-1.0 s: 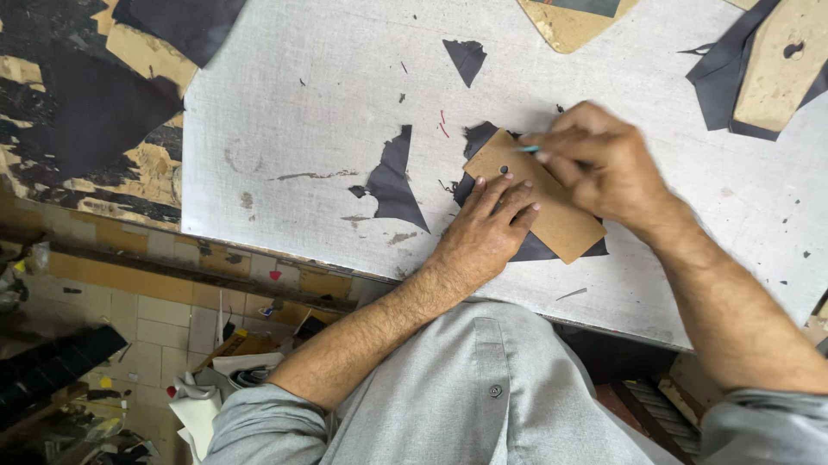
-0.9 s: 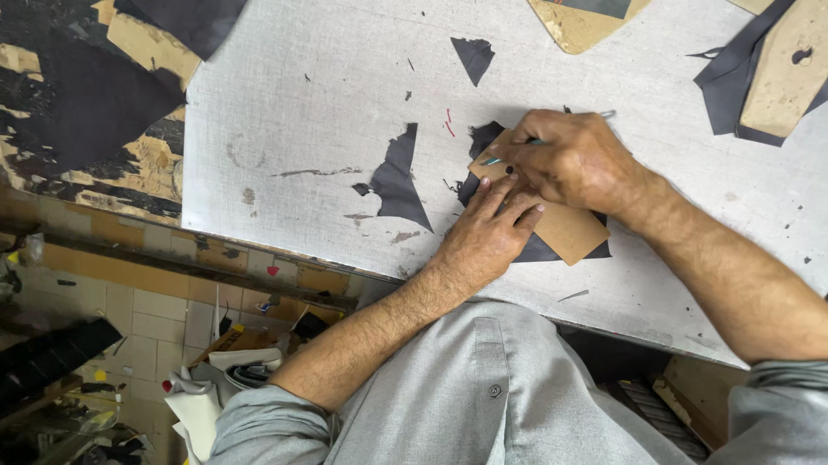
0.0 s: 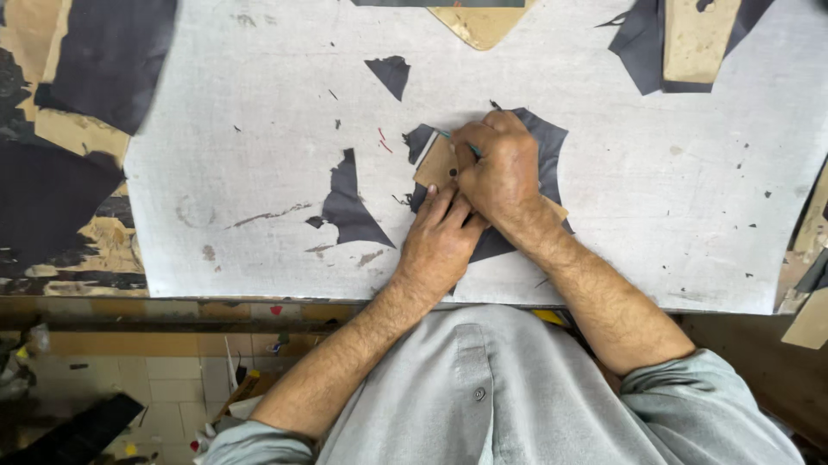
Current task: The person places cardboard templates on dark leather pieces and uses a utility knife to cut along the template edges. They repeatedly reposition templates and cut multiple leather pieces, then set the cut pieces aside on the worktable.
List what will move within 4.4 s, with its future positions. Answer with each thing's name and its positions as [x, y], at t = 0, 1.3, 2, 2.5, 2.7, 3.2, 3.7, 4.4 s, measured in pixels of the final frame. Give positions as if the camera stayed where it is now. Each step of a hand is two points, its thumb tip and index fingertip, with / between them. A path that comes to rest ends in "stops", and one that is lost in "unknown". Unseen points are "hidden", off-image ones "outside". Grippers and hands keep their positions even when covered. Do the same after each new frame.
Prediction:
blue-handled utility knife: [463, 143] hidden [551, 233] [513, 288] [532, 290] [634, 301] [819, 225] [378, 82]
rectangular brown cardboard template: [481, 190] [481, 190] [481, 190] [491, 203] [487, 208] [590, 277] hidden hidden
rectangular dark leather piece: hidden hidden hidden hidden [539, 211] [643, 250] hidden hidden
ragged triangular leather scrap: [391, 74] [391, 74] [391, 74] [391, 74] [391, 74] [391, 74] [391, 74] [369, 108]
left hand: [476, 229]/[485, 210] [445, 179]/[471, 180] [462, 228]/[481, 193] [470, 226]/[501, 187] [459, 231]/[485, 191] [559, 306]/[593, 242] [461, 278]/[454, 223] [344, 212]/[340, 202]
right hand: [458, 143]/[454, 137] [443, 212]/[432, 193] [538, 241]/[561, 229] [511, 276]/[531, 257] [523, 301]/[527, 282] [616, 275]/[618, 260] [770, 182]/[785, 180] [371, 112]/[362, 95]

